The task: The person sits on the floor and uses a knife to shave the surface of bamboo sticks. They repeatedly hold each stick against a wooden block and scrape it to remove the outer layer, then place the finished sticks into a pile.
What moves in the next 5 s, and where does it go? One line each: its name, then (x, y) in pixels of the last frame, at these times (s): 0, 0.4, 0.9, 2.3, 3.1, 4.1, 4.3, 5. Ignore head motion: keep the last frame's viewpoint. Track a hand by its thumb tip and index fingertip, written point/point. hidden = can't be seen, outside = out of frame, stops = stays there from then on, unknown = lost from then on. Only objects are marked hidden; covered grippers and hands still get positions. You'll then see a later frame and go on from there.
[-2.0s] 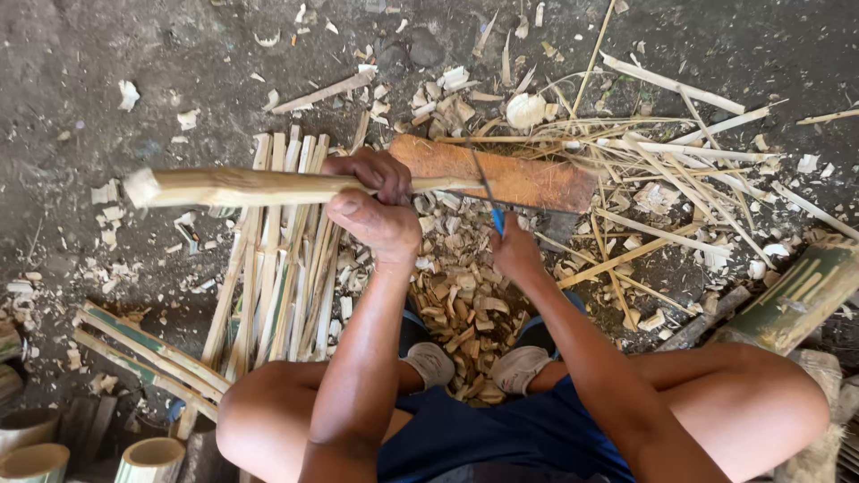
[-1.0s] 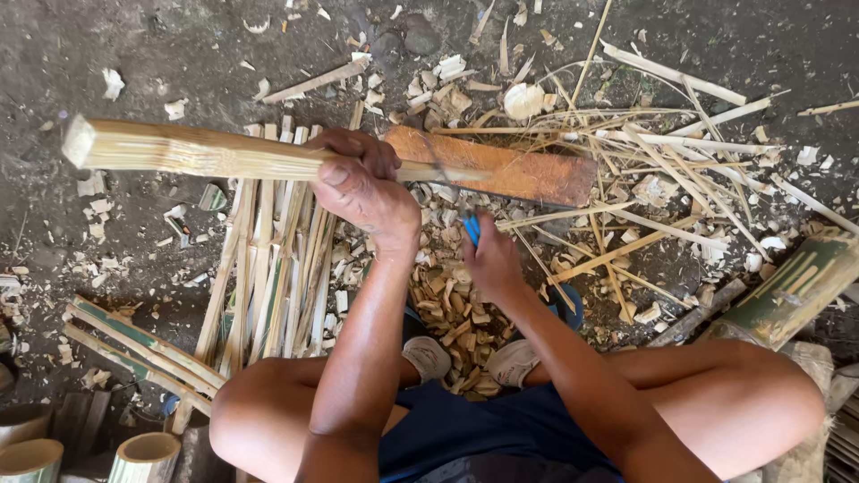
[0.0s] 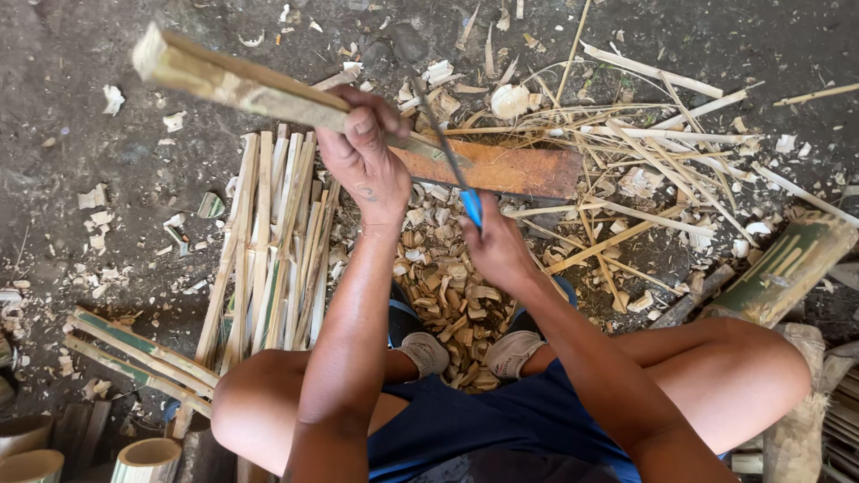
blue-handled knife: (450, 158) (441, 181) (496, 196) (487, 191) (487, 186) (244, 302) (238, 324) (235, 314)
split bamboo stick: (306, 107) (281, 134) (304, 136) (282, 115) (277, 98) (179, 304) (186, 323) (151, 380)
left hand: (363, 119)/(373, 106) (340, 146)/(357, 124) (326, 136)/(346, 124) (318, 123)/(345, 117) (331, 117)/(337, 99) (226, 319)/(227, 326) (241, 345)/(236, 351) (236, 361)/(231, 347)
right hand: (470, 224)/(473, 213) (459, 212)/(461, 196) (501, 232)/(515, 219) (489, 243)/(503, 229) (492, 237)/(501, 234) (313, 322)/(325, 309) (304, 335)/(315, 321) (293, 330)/(308, 321)

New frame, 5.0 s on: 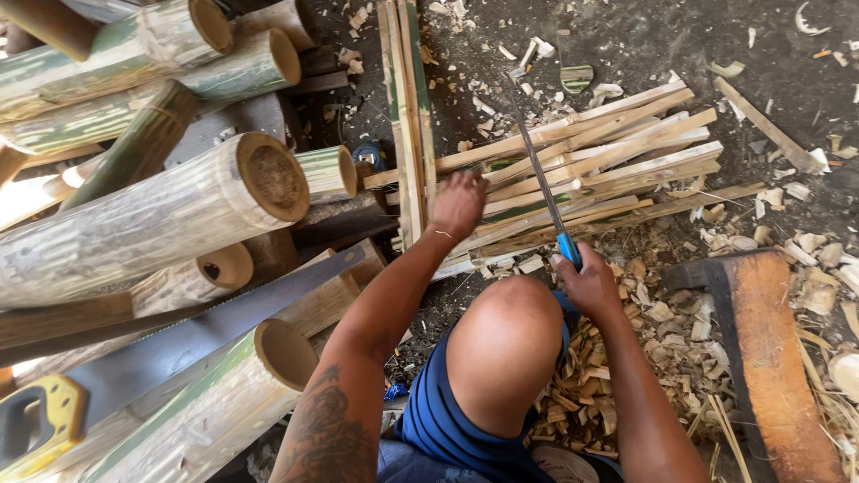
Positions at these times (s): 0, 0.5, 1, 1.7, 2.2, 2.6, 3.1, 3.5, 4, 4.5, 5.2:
blue-handled knife: (545, 188) (641, 226) (767, 272) outside outside outside outside (855, 400) outside outside outside
split bamboo stick: (564, 158) (564, 180) (593, 119) outside outside outside outside outside outside outside outside
left hand: (479, 197)/(486, 182) (532, 206)/(527, 196) (619, 82)/(611, 68) outside outside outside outside outside outside outside outside
right hand: (556, 256)/(566, 263) (618, 290)/(618, 284) (691, 343)/(695, 332) outside outside outside outside (767, 454)/(781, 455) (785, 430)/(791, 437) outside (829, 445)/(845, 447)

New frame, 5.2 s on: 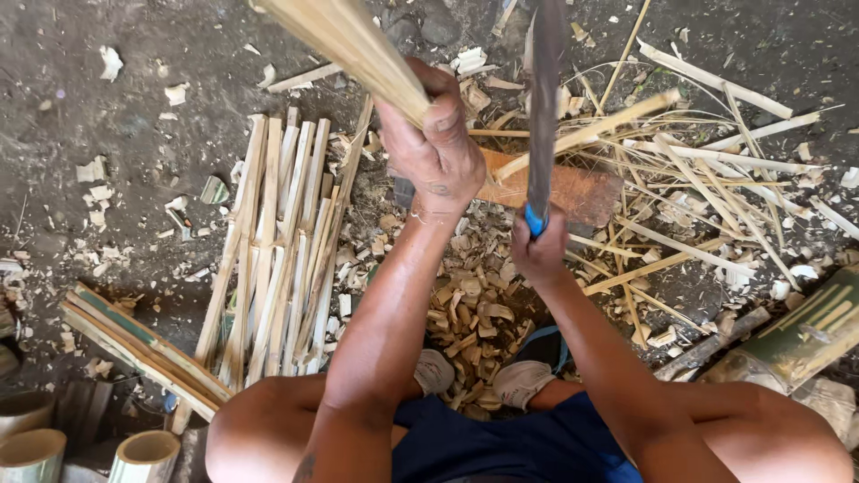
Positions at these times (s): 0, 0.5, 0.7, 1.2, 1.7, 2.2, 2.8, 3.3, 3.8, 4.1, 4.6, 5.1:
blue-handled knife: (542, 134) (517, 196) (520, 178) (512, 177) (495, 165) (519, 170) (501, 163) (533, 198) (513, 172) (504, 188) (527, 186) (526, 208)
split bamboo stick: (400, 87) (370, 95) (340, 133) (361, 247) (387, 246) (388, 238) (388, 241) (351, 229) (315, 204) (306, 173) (313, 171) (344, 172)
left hand: (438, 110)/(421, 53) (426, 110)/(411, 56) (346, 129)/(332, 56) (397, 242)/(355, 189) (440, 257)/(430, 213) (436, 256)/(426, 209) (420, 245)/(417, 198) (371, 229)/(389, 191) (339, 206)/(375, 184) (339, 189)/(375, 173) (336, 178)/(365, 160) (365, 193)/(357, 140)
right hand: (517, 208)/(522, 197) (525, 251)/(538, 240) (532, 266)/(542, 257) (542, 311)/(560, 272) (534, 285)/(542, 268) (537, 276)/(544, 254) (516, 244)/(525, 231) (526, 234)/(535, 226) (509, 239)/(524, 225) (518, 229)/(530, 211) (518, 223)/(527, 218) (521, 256)/(532, 248)

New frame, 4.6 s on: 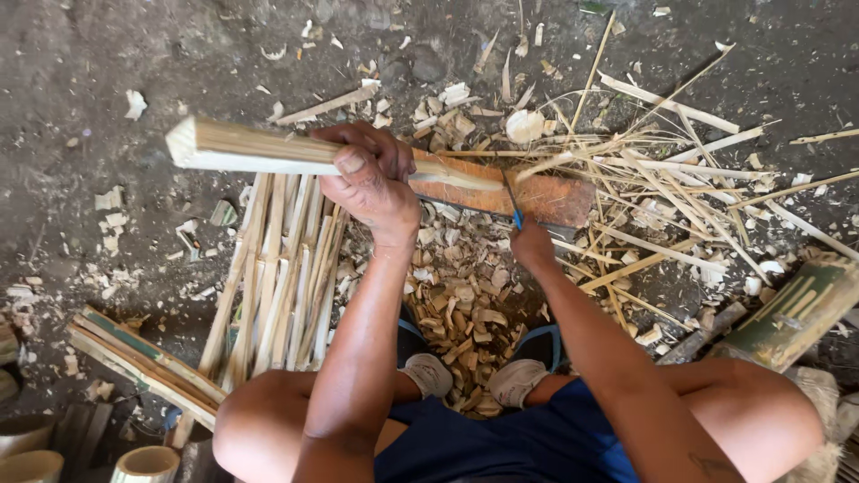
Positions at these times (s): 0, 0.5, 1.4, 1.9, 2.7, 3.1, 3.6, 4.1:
blue-handled knife: (513, 199) (511, 215) (472, 166) (487, 193) (467, 196) (483, 178) (481, 167) (506, 211)
split bamboo stick: (329, 158) (355, 153) (411, 154) (350, 137) (313, 131) (362, 105) (362, 104) (341, 115)
left hand: (348, 159)/(370, 153) (371, 166)/(364, 131) (467, 160)/(442, 143) (395, 149)/(381, 125) (350, 149)/(384, 147) (405, 131)/(422, 129) (406, 124)/(422, 124) (435, 154)/(415, 126)
right hand: (506, 232)/(514, 228) (509, 258)/(519, 252) (503, 256)/(505, 242) (503, 241)/(514, 224) (476, 247)/(483, 237) (499, 239)/(507, 234) (497, 231)/(504, 223) (519, 259)/(530, 254)

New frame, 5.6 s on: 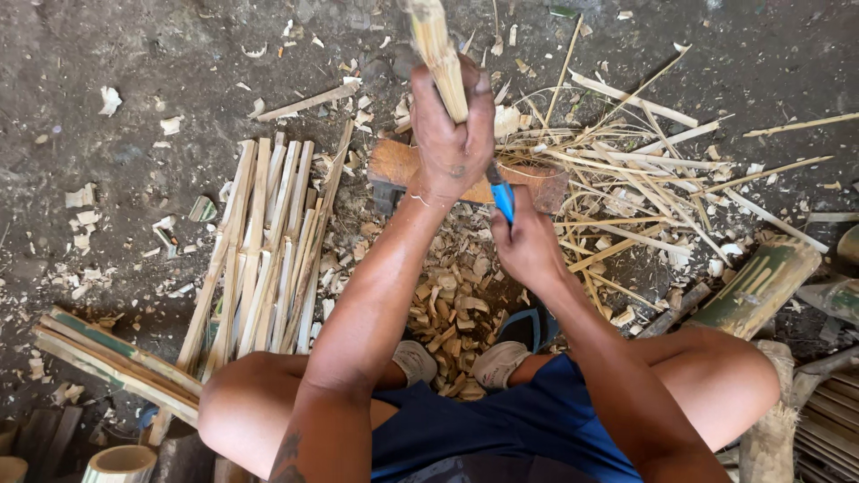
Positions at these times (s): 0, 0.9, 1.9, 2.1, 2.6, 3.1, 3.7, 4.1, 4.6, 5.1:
blue-handled knife: (494, 174) (488, 200) (478, 176) (439, 133) (494, 205) (484, 188) (480, 186) (490, 195) (448, 179) (475, 188)
split bamboo stick: (448, 83) (464, 69) (375, 86) (364, 113) (346, 126) (320, 97) (301, 99) (287, 109) (354, 142) (330, 155)
left hand: (476, 80)/(459, 69) (494, 54)/(472, 46) (423, 99)/(428, 89) (408, 118)/(413, 108) (375, 124)/(387, 119) (344, 98)/(364, 99) (327, 94)/(347, 89) (285, 106)/(306, 83) (395, 153)/(406, 139) (372, 163)/(377, 146)
right hand: (500, 210)/(504, 199) (493, 219)/(503, 212) (484, 241)/(493, 234) (475, 211)/(477, 187) (497, 240)/(512, 225) (487, 226)/(501, 207) (486, 224)/(496, 210) (488, 233)/(501, 220) (464, 228)/(465, 211) (477, 236)/(486, 226)

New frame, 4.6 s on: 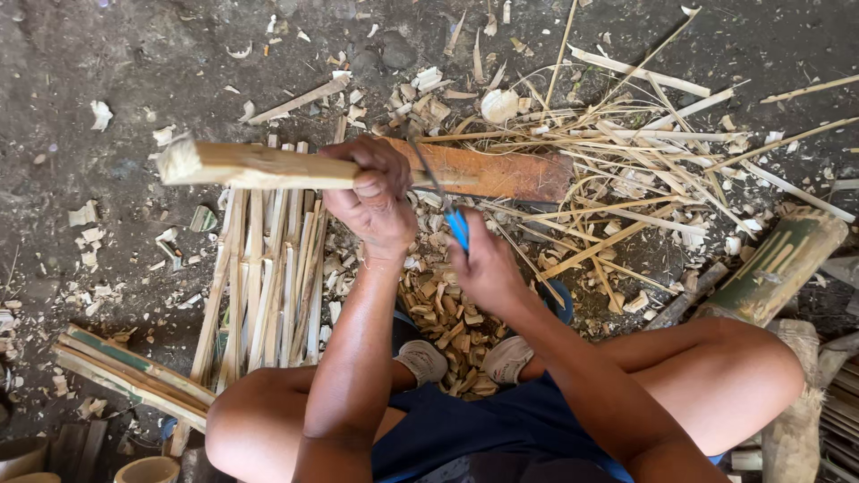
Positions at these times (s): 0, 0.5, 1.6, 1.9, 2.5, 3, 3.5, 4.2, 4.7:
blue-handled knife: (436, 185) (470, 187) (469, 199) (423, 165) (480, 191) (423, 185) (362, 225) (266, 314) (236, 328)
split bamboo stick: (322, 172) (298, 187) (258, 169) (258, 176) (259, 143) (300, 145) (243, 190) (170, 351) (108, 407)
left hand: (364, 181)/(378, 161) (340, 193)/(349, 170) (301, 159)/(317, 162) (322, 171)/(328, 168) (418, 165)/(401, 145) (320, 157)/(310, 141) (242, 175)/(248, 177) (210, 353)/(198, 355) (183, 413)/(146, 385)
right hand: (456, 235)/(456, 217) (474, 237)/(483, 225) (467, 228)/(475, 218) (456, 236)/(464, 220) (490, 247)/(498, 241) (450, 247)/(457, 243) (403, 275)/(412, 270) (329, 332)/(342, 316) (296, 345)/(312, 329)

